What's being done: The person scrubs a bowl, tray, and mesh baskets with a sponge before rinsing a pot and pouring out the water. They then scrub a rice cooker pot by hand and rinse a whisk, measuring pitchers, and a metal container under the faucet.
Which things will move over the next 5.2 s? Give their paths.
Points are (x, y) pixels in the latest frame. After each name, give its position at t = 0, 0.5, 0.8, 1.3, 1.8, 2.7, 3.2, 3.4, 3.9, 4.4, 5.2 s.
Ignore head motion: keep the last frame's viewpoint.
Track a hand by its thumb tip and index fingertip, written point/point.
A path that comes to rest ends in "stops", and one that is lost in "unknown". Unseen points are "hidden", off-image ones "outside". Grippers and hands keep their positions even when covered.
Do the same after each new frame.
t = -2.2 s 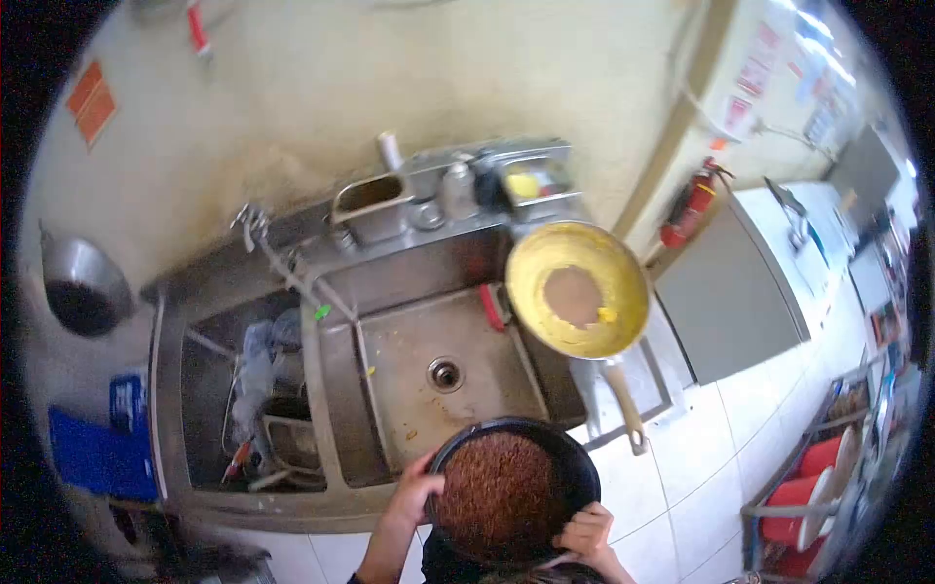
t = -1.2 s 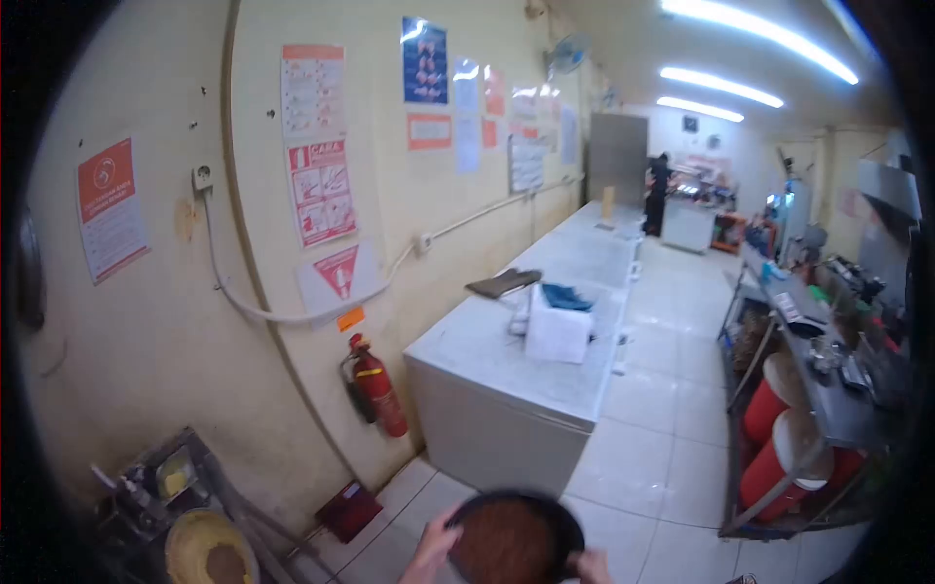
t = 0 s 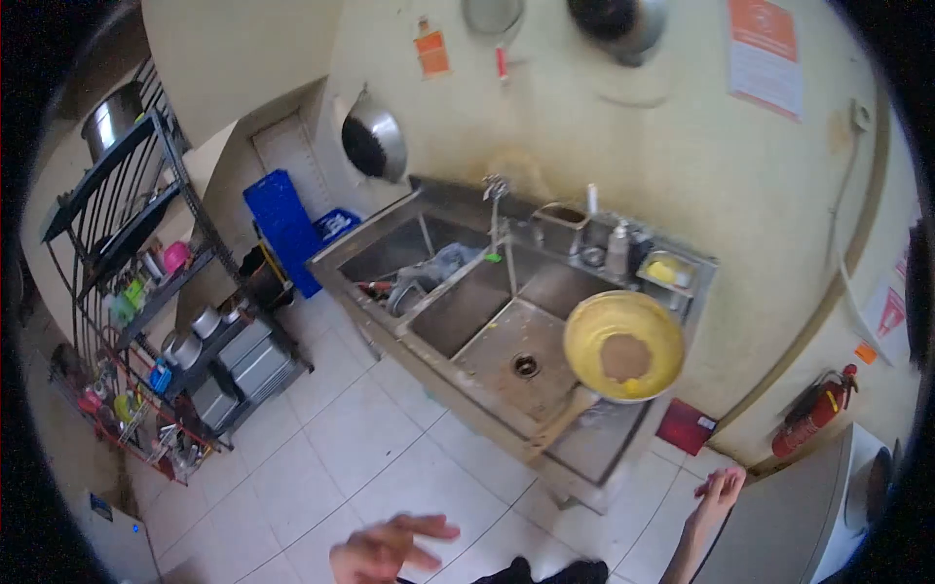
pair of wire whisks: hidden hidden hidden hidden (460, 263) (501, 308) (487, 332) (485, 309) (496, 304) (508, 316) (460, 266)
left hand: outside/(391, 555) (352, 296)/(359, 291) (333, 275)/(337, 278) (455, 247)/(458, 238) (448, 266)/(450, 266) (504, 319)/(509, 322) (486, 342)/(487, 345) (494, 321)/(495, 325) (499, 310)/(501, 315) (494, 332)/(499, 324) (454, 268)/(462, 273)
right hand: (724, 470)/(722, 475) (464, 286)/(464, 276) (493, 185)/(497, 193) (490, 225)/(498, 218) (465, 268)/(470, 267) (498, 199)/(499, 187) (494, 306)/(489, 308) (486, 288)/(485, 289) (495, 258)/(505, 253) (497, 253)/(506, 249) (500, 247)/(506, 249)

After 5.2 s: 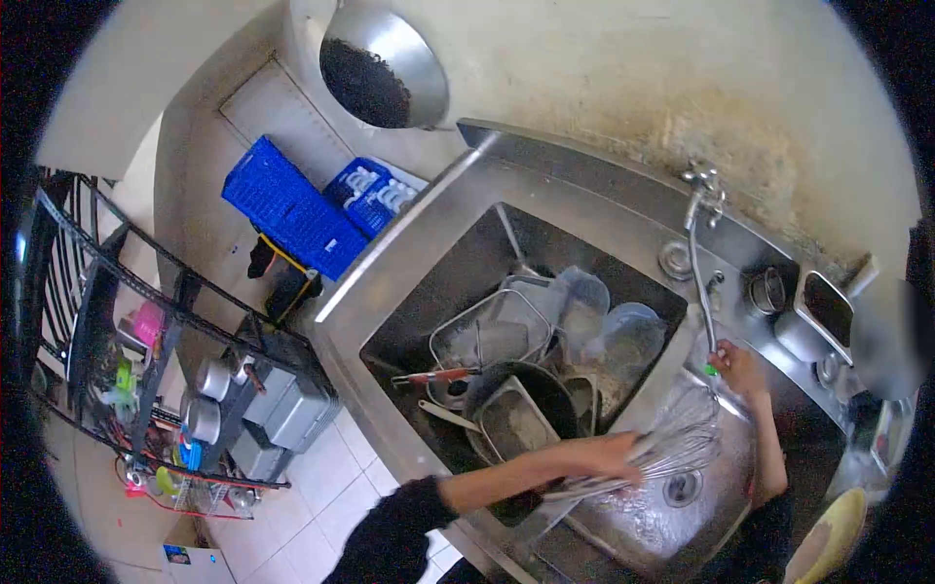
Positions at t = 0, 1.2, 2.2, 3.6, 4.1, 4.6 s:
pair of wire whisks: (650, 457) (421, 228) (410, 232) stops
tall translucent blue pitcher: (624, 343) (697, 426) (675, 478) (677, 464) (693, 444) (682, 479)
left hand: (643, 479)/(647, 458) (409, 253)/(413, 230) (582, 471)/(600, 448) (674, 444)/(669, 425) (695, 441)/(684, 410) (643, 453)/(642, 457)
right hand: (708, 357)/(714, 350) (720, 503)/(720, 489) (678, 421)/(671, 429) (694, 363)/(704, 349) (695, 369)/(704, 358) (703, 363)/(713, 349)

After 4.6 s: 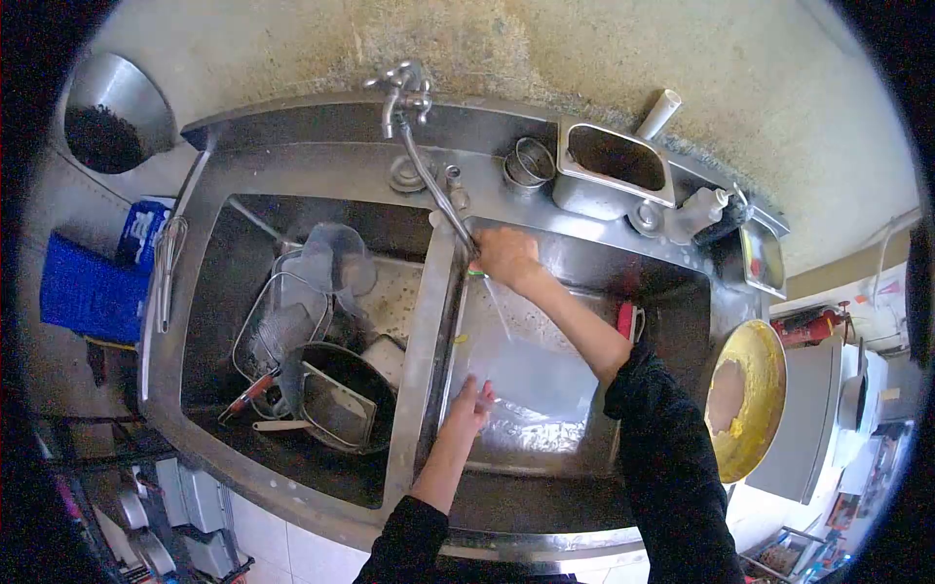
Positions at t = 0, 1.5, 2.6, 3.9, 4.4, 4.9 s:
tall translucent blue pitcher: (532, 380) (583, 384) (285, 128) stops
translucent measuring pitcher with red label: (337, 260) (337, 260) (440, 408) (511, 341) (511, 351) (538, 346)
left hand: (471, 376)/(474, 378) (483, 396)/(486, 399) (198, 172)/(172, 164) (484, 362)/(472, 355) (502, 379)/(471, 361) (481, 352)/(493, 364)
right hand: (471, 267)/(479, 247) (664, 411)/(666, 398) (506, 466)/(521, 453) (459, 254)/(461, 227) (480, 247)/(484, 229) (477, 255)/(476, 237)

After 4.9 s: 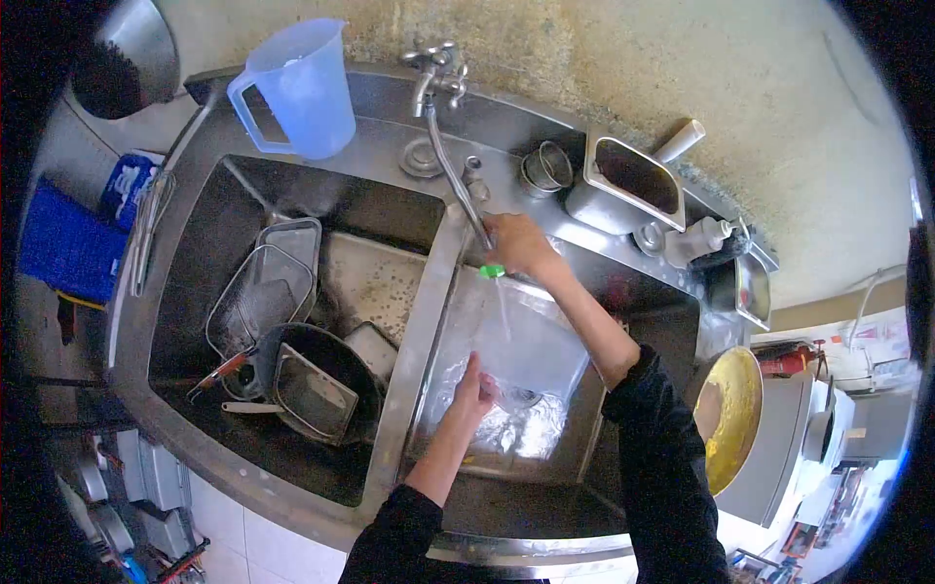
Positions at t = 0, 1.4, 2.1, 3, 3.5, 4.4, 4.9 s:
tall translucent blue pitcher: (299, 91) (299, 91) (298, 81) (329, 41) stops
translucent measuring pitcher with red label: (529, 350) (544, 360) (210, 247) (324, 120) stops
rectangular steel container: (314, 394) (314, 394) (314, 394) (314, 394) (334, 427) (498, 379) (516, 391)
left hand: (473, 351)/(483, 365) (511, 340)/(502, 342) (141, 291)/(133, 268) (268, 264)/(250, 229) (284, 443)/(284, 419) (474, 381)/(469, 366) (494, 353)/(488, 345)
right hand: (488, 252)/(488, 234) (490, 268)/(497, 244) (266, 89)/(266, 68) (267, 146)/(273, 118) (566, 482)/(566, 473) (505, 358)/(511, 344) (528, 350)/(532, 345)

